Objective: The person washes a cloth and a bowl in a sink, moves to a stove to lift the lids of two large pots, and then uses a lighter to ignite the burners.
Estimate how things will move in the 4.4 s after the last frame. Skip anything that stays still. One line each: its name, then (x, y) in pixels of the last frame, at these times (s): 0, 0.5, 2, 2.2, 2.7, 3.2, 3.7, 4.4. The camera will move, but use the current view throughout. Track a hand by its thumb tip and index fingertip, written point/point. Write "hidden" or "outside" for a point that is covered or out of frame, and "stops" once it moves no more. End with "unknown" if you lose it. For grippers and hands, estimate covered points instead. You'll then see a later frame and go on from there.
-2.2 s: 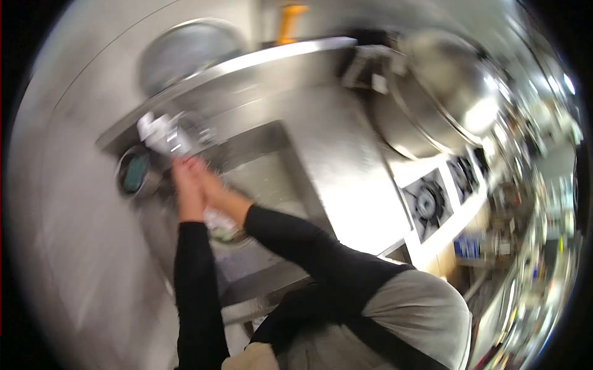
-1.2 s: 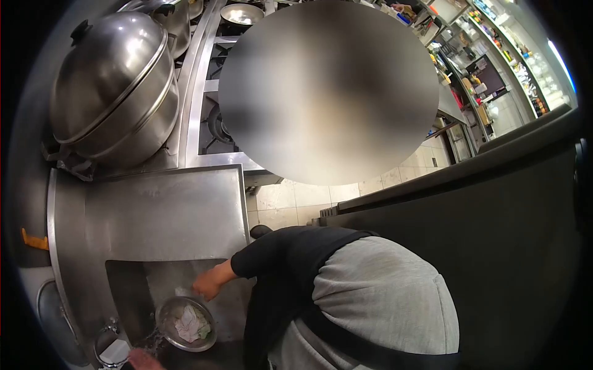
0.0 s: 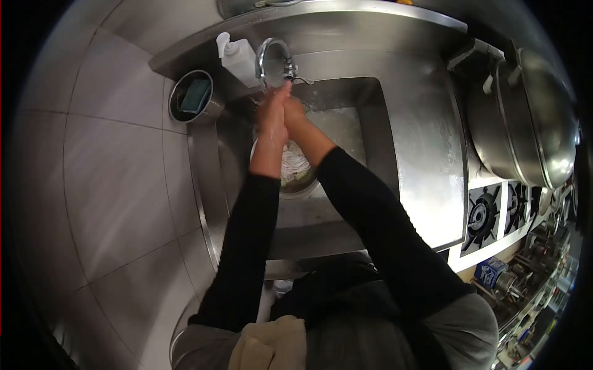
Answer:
left hand: (284, 83)/(282, 86) (264, 85)/(267, 88) (262, 155)/(265, 164) (318, 176)/(308, 145) (366, 222)/(373, 211) (383, 236)/(391, 212) (512, 269)/(528, 258) (513, 256)/(517, 251)
right hand: (273, 91)/(268, 100) (270, 103)/(260, 102) (245, 101)/(252, 97) (273, 132)/(270, 128) (376, 247)/(375, 227) (455, 285)/(456, 285) (423, 328)/(421, 328) (458, 316)/(459, 311)

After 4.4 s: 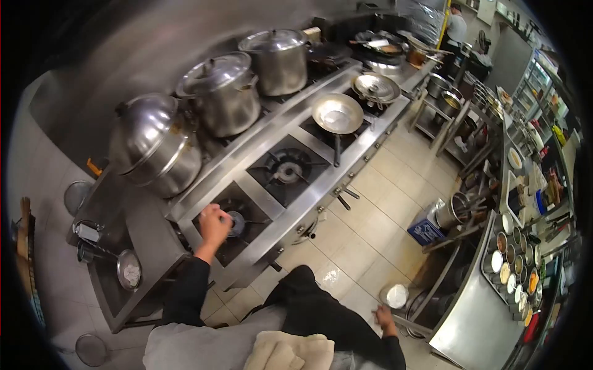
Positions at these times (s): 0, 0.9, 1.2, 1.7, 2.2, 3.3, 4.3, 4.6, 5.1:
large steel pot lid: (214, 73) (214, 73) (214, 73) (218, 72) (226, 46) (390, 203) (313, 225) stops
large steel pot lid: (272, 41) (272, 41) (272, 41) (273, 42) (278, 24) (439, 201) (375, 244) (347, 233) (301, 227)
left hand: (226, 221)/(225, 212) (267, 89)/(266, 83) (220, 70)/(215, 68) (207, 62)/(199, 65) (206, 41)/(201, 44) (382, 198)/(377, 196) (301, 220)/(300, 222) (311, 242)/(311, 244) (289, 236)/(294, 233)
right hand: (372, 315)/(374, 307) (343, 160)/(349, 152) (374, 128)/(375, 120) (271, 24)/(270, 28) (284, 7)/(285, 10) (449, 196)/(446, 198) (380, 242)/(384, 245) (350, 231)/(353, 230) (337, 253)/(338, 247)

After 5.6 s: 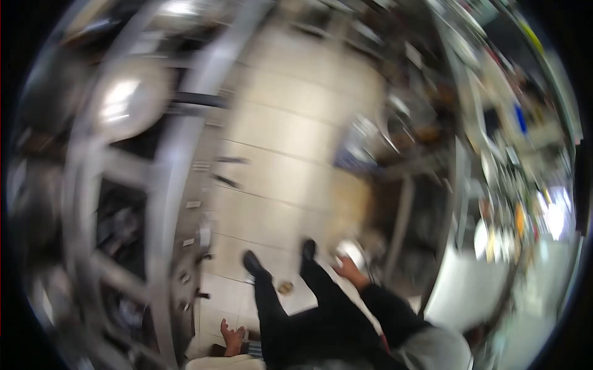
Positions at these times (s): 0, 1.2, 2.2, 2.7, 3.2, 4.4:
left hand: (244, 329)/(224, 320) (221, 340)/(206, 353) (226, 248)/(208, 233) (242, 268)/(227, 260) (216, 287)/(221, 283) (197, 317)/(194, 315)
right hand: (329, 267)/(332, 256) (215, 171)/(205, 166) unknown

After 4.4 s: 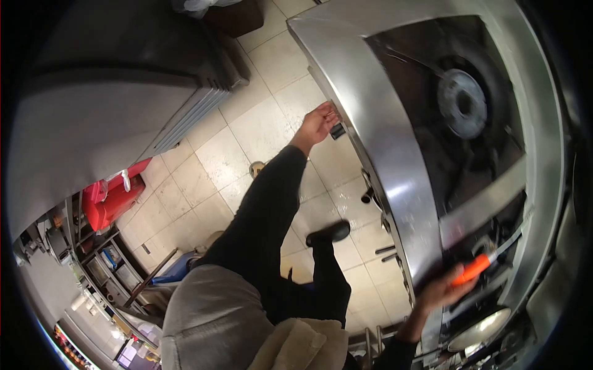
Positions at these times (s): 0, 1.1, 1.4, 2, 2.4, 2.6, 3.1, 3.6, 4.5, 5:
orange long-neck lighter: (480, 265) hidden hidden (478, 256) (497, 264) (503, 313) hidden hidden hidden hidden
left hand: (331, 107)/(336, 106) (356, 99)/(356, 100) (353, 97)/(353, 98) (361, 96)/(361, 98) (309, 186)/(304, 195) (354, 230)/(356, 236) (371, 213)/(383, 232) (236, 245)/(237, 240) (250, 247)/(253, 249) (221, 275)/(224, 272)

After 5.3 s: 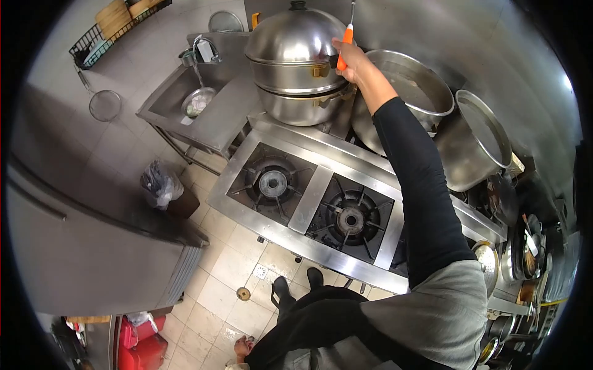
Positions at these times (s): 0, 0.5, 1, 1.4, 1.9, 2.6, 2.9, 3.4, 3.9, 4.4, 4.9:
orange long-neck lighter: (347, 41) (405, 207) (378, 284) (385, 295) (389, 290) (415, 236) (422, 220) (413, 195) (402, 167) (399, 161) (402, 160)
steel steamer tier with domed lid: (296, 51) (313, 88) hidden hidden hidden hidden hidden hidden hidden hidden hidden
metal stove knob: hidden hidden (294, 253) (294, 252) (301, 243) (294, 243) stops
left hand: (248, 336)/(246, 334) (256, 313)/(258, 313) (286, 269)/(291, 271) (292, 252)/(298, 252) (291, 249)/(297, 253) (326, 271)/(326, 269) (339, 273)/(343, 273) (343, 273)/(352, 276) stops
right hand: (332, 39)/(337, 44) (393, 219)/(394, 222) (371, 295)/(377, 294) (382, 302)/(386, 297) (385, 300)/(389, 298) (414, 248)/(418, 237) (421, 228)/(425, 218) (412, 202)/(417, 192) (399, 172)/(407, 168) (398, 166)/(406, 164) (400, 164)/(408, 162)

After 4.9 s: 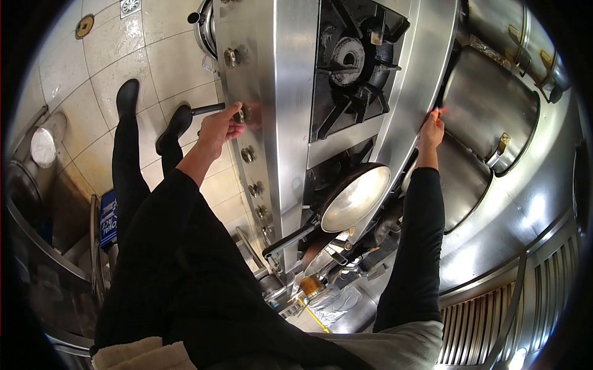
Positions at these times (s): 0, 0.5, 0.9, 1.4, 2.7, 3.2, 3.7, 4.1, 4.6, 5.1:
orange long-neck lighter: (435, 113) (437, 113) (437, 110) (412, 205) (384, 228) (397, 194) stops
metal stove knob: (239, 115) (239, 114) (240, 114) (242, 118) hidden (248, 155) stops
metal stove knob: (248, 154) (248, 154) (248, 154) (248, 154) hidden (249, 188) (254, 188) stops
left hand: (239, 105)/(237, 119) (238, 105)/(236, 120) (238, 105)/(236, 113) (238, 111)/(238, 118) (260, 195)/(265, 200) (251, 189)/(250, 192) (252, 192)/(254, 194) stops
right hand: (433, 112)/(431, 119) (433, 110)/(432, 119) (433, 108)/(434, 117) (407, 212)/(413, 213) (381, 232)/(385, 229) (395, 195)/(395, 195) (397, 189)/(394, 192) (397, 189)/(393, 192) (398, 187)/(395, 189) (400, 189)/(397, 195)

